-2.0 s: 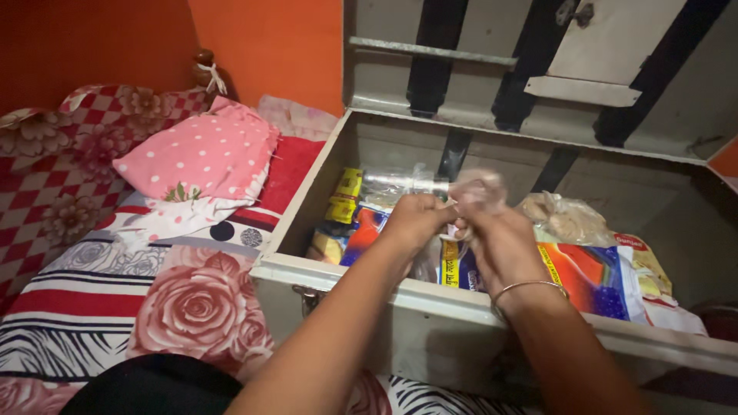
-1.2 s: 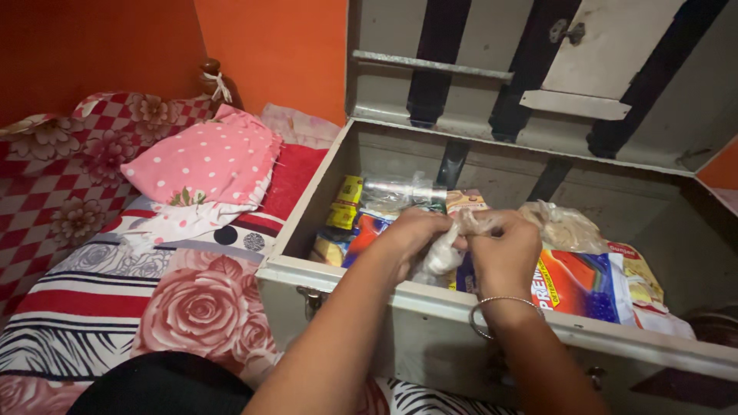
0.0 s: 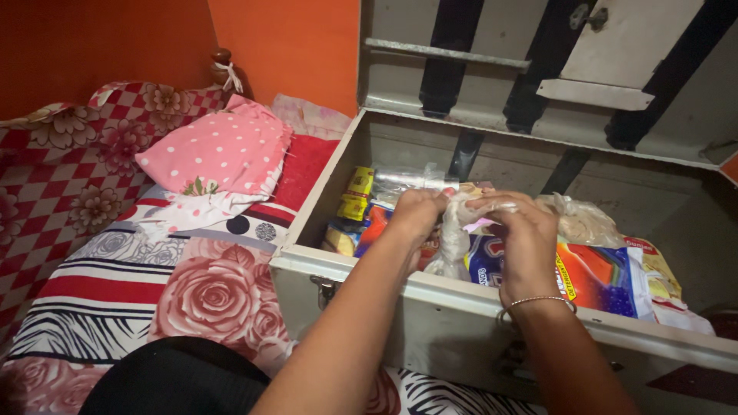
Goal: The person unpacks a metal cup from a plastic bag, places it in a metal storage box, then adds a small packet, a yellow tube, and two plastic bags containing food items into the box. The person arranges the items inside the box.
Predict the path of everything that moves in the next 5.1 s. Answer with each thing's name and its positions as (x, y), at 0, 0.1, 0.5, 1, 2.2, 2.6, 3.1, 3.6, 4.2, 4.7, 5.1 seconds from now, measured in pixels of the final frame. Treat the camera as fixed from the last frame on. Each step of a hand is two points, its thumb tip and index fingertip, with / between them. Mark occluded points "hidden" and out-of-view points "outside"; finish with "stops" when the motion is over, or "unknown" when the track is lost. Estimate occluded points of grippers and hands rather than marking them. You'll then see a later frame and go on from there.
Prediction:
small knotted clear plastic bag of food: (451, 246) (454, 247) (449, 243) (440, 236) (596, 230) (703, 267) hidden hidden hidden hidden hidden
left hand: (452, 200)/(459, 208) (458, 201)/(465, 202) (451, 187)/(449, 178) (439, 181)/(423, 165) (489, 201)/(472, 196) (498, 211)/(476, 203) (502, 219)/(480, 213) (523, 261)/(494, 243) (530, 327)/(490, 291) (528, 319)/(482, 288) (523, 321)/(478, 298)
right hand: (498, 212)/(480, 207) (499, 213)/(483, 206) (510, 202)/(500, 196) (512, 197)/(500, 195) (657, 202)/(655, 188) outside (694, 339)/(703, 340) (724, 309)/outside outside outside outside

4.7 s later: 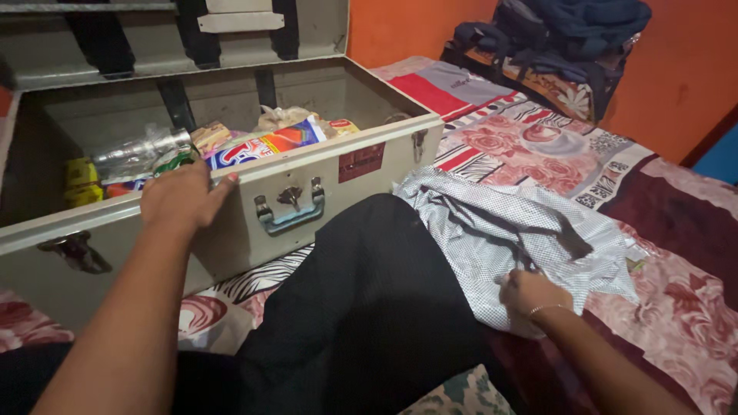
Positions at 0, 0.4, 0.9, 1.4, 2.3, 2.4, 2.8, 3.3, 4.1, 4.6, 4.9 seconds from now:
white checkered woven sack: (519, 242) (511, 234) (516, 243) (507, 247) (550, 108) (553, 106) (520, 185) (525, 235) (516, 235) (509, 237) (509, 237)
left hand: (235, 178)/(202, 180) (231, 180)/(200, 187) (229, 179)/(196, 187) (232, 178)/(202, 184) (237, 178)/(207, 182) (236, 179)/(206, 181) (235, 180)/(206, 185) (234, 182)/(201, 191) (232, 179)/(199, 183) (306, 150)/(280, 143) (364, 148)/(340, 129)
right hand: (504, 280)/(514, 282) (486, 275)/(488, 265) (490, 298)/(515, 279) (538, 256)/(561, 216) (663, 7)/outside outside (606, 127)/(593, 115) (508, 277)/(511, 263) (523, 237)/(535, 224) (594, 180)/(621, 170) (627, 210)/(661, 208)

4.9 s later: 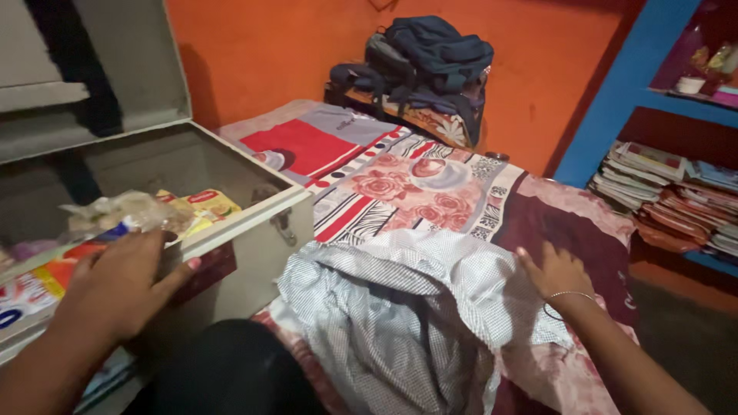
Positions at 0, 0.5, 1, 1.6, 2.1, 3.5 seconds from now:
small green and white packet: hidden hidden hidden (571, 323) (566, 246) (59, 199)
left hand: (190, 263)/(157, 239) (234, 252)/(198, 237) (236, 265)/(198, 241) (247, 264)/(200, 246) (225, 266)/(194, 240) (36, 168)/(53, 179)
right hand: (519, 253)/(549, 242) (542, 293)/(547, 267) (519, 299)/(516, 284) (570, 309)/(565, 304) (583, 244)/(577, 236) (156, 204)/(190, 194)

